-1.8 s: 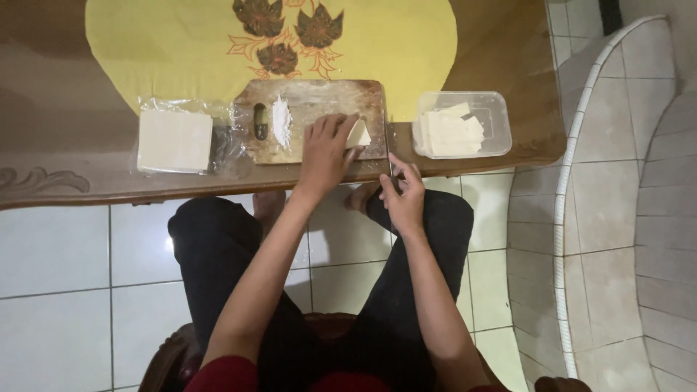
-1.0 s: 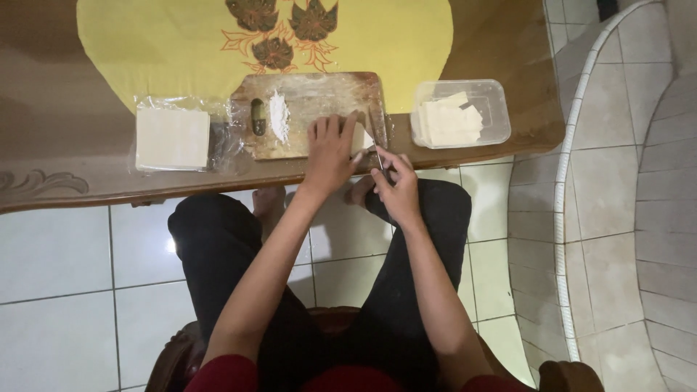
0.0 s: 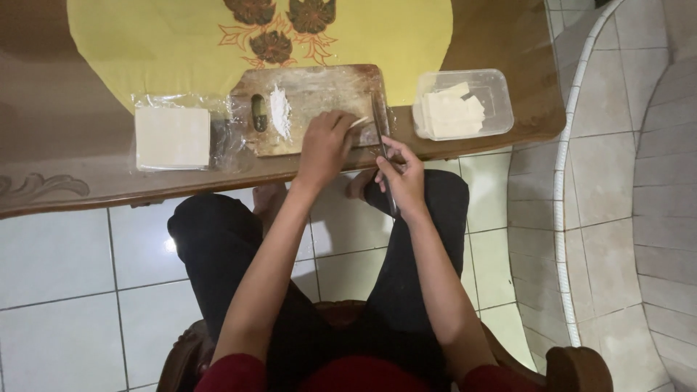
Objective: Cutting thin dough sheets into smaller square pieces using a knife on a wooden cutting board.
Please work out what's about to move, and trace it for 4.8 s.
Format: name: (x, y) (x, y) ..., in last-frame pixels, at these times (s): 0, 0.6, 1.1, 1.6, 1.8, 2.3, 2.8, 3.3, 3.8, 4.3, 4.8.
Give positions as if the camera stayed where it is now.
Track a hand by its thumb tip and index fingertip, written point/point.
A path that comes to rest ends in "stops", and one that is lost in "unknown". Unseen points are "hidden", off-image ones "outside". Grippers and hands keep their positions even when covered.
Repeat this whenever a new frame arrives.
black-handled knife: (383, 152) (386, 156) (374, 162) (486, 124) (461, 124) (447, 106) (466, 107) (466, 106) (472, 102) stops
small stack of cut dough squares: (358, 124) (356, 125) (353, 126) (353, 127) (341, 121) (381, 152) (431, 159) (440, 171) (435, 156) (419, 129) (428, 113)
left hand: (351, 131)/(355, 122) (357, 128)/(359, 121) (351, 130)/(359, 117) (346, 137)/(356, 118) (344, 123)/(345, 106) (384, 146)/(386, 131) (431, 158)/(434, 144) (437, 168)/(443, 142) (435, 161)/(427, 137) (425, 142)/(402, 113) (436, 131)/(411, 90)
right hand: (380, 159)/(381, 138) (383, 161)/(384, 141) (370, 174)/(370, 152) (456, 139)/(499, 125) (436, 140)/(499, 104) (442, 141)/(464, 89) (461, 143)/(492, 87) (462, 141)/(489, 85) (467, 135)/(490, 92) stops

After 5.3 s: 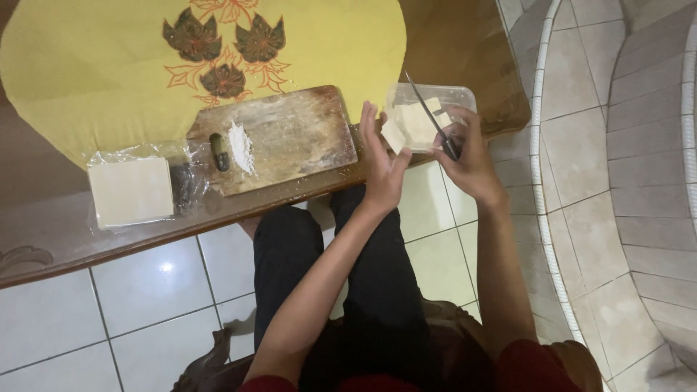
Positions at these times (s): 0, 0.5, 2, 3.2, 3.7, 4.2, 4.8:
black-handled knife: (432, 118) (434, 114) (425, 123) (270, 152) stops
left hand: (408, 144)/(372, 102) (416, 155)/(386, 108) (353, 144)/(350, 125) (178, 196)/(88, 172) (185, 200)/(89, 173) (147, 192)/(82, 180) (97, 196)/(86, 189)
right hand: (428, 148)/(447, 105) (430, 144)/(450, 107) (427, 152)/(437, 111) (267, 172)/(275, 133) stops

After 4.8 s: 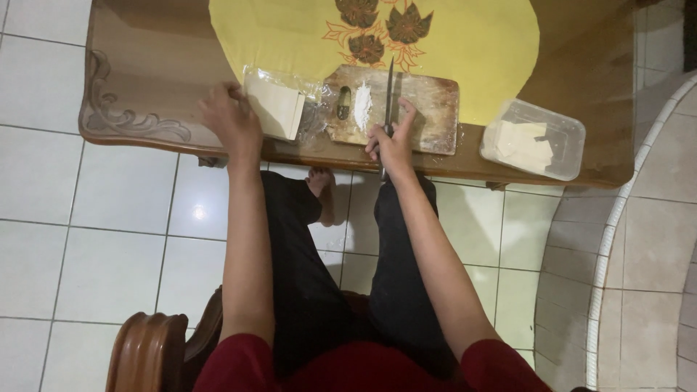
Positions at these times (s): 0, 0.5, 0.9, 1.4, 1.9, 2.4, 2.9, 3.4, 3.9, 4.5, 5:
black-handled knife: (389, 115) (388, 115) (388, 116) (387, 116) (387, 117) (387, 116) (387, 116) (355, 133) (307, 152) (309, 154) (312, 148)
left hand: (239, 101)/(237, 90) (231, 90)/(230, 79) (234, 93)/(230, 80) (235, 101)/(226, 87) (240, 107)/(217, 82) (252, 112)/(231, 78) (258, 111)/(227, 83) (261, 113)/(231, 91) stops
right hand: (377, 128)/(399, 100) (375, 127)/(394, 101) (374, 127)/(393, 103) (375, 129)/(394, 102) (376, 130)/(393, 102) (375, 130)/(393, 103) (374, 131)/(392, 103) (354, 140)/(362, 114) (317, 168)/(317, 133) (317, 167)/(318, 130) (320, 164)/(322, 126)

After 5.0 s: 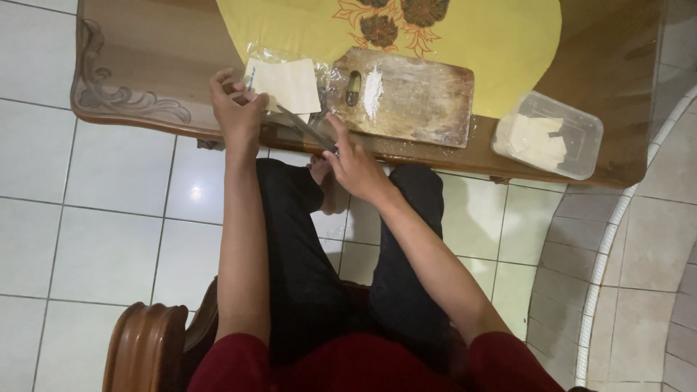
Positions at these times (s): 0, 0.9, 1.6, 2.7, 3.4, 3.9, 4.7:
left hand: (261, 100)/(235, 72) (264, 96)/(234, 71) (262, 96)/(231, 71) (262, 93)/(228, 73) (256, 87)/(225, 78) (248, 89)/(217, 73) (284, 120)/(284, 88)

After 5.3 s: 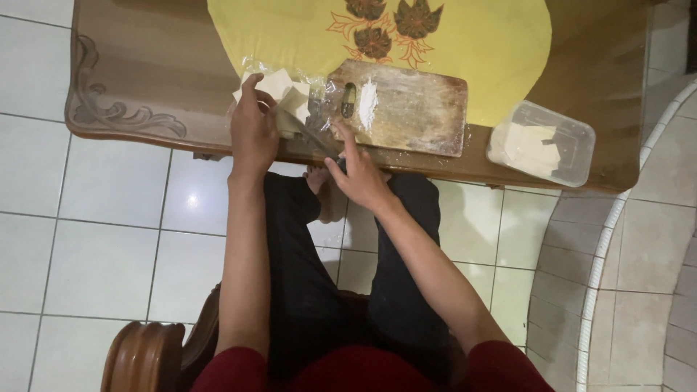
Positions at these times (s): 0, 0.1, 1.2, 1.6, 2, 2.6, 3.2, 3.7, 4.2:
black-handled knife: (319, 144) (319, 144) (327, 144) (328, 142) (374, 133) (414, 117) (420, 115) (430, 113) (415, 127)
thin square dough sheet: (272, 94) (272, 93) (226, 102) (213, 97) (296, 103) (380, 105) (388, 94) (395, 85) (399, 90)
left hand: (270, 113)/(261, 78) (269, 113)/(261, 77) (208, 97)/(191, 93) (180, 100)/(187, 82) (270, 97)/(257, 70) (354, 107)/(376, 78) (350, 87)/(371, 52) (386, 94)/(395, 78) (407, 76)/(412, 50)
right hand: (325, 161)/(330, 120) (327, 162)/(331, 122) (336, 157)/(338, 125) (338, 156)/(339, 126) (366, 129)/(377, 110) (396, 120)/(418, 101) (401, 120)/(429, 95) (408, 117)/(440, 100) (424, 123)/(436, 92)

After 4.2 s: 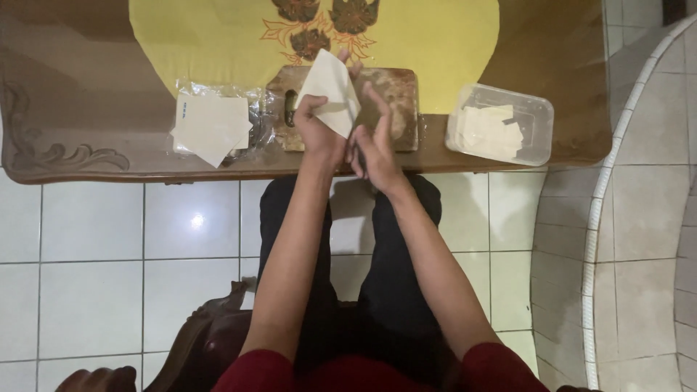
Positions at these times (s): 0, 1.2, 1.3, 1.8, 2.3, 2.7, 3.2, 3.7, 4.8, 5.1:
black-handled knife: (355, 128) (361, 117) (360, 115) (370, 107) (416, 107) (410, 129) (411, 131) (379, 121) (340, 121) (343, 119)
thin square dough sheet: (329, 93) (354, 99) (354, 98) (349, 97) (370, 107) (402, 101) (364, 94) (368, 98) (336, 96) (339, 98)
left hand: (330, 78)/(338, 49) (352, 99)/(359, 91) (353, 102)/(357, 97) (347, 103)/(350, 96) (358, 91)/(355, 83) (357, 87)/(388, 95) (355, 96)/(360, 87) (364, 118)/(366, 111) (335, 116)/(345, 108) (344, 108)/(350, 91)
right hand: (361, 123)/(372, 89) (367, 128)/(396, 95) (365, 128)/(396, 95) (372, 115)/(394, 94) (392, 110)/(396, 108) (387, 112)/(389, 117) (402, 129)/(437, 99) (385, 127)/(423, 95) (345, 134)/(377, 90) (344, 130)/(376, 86)

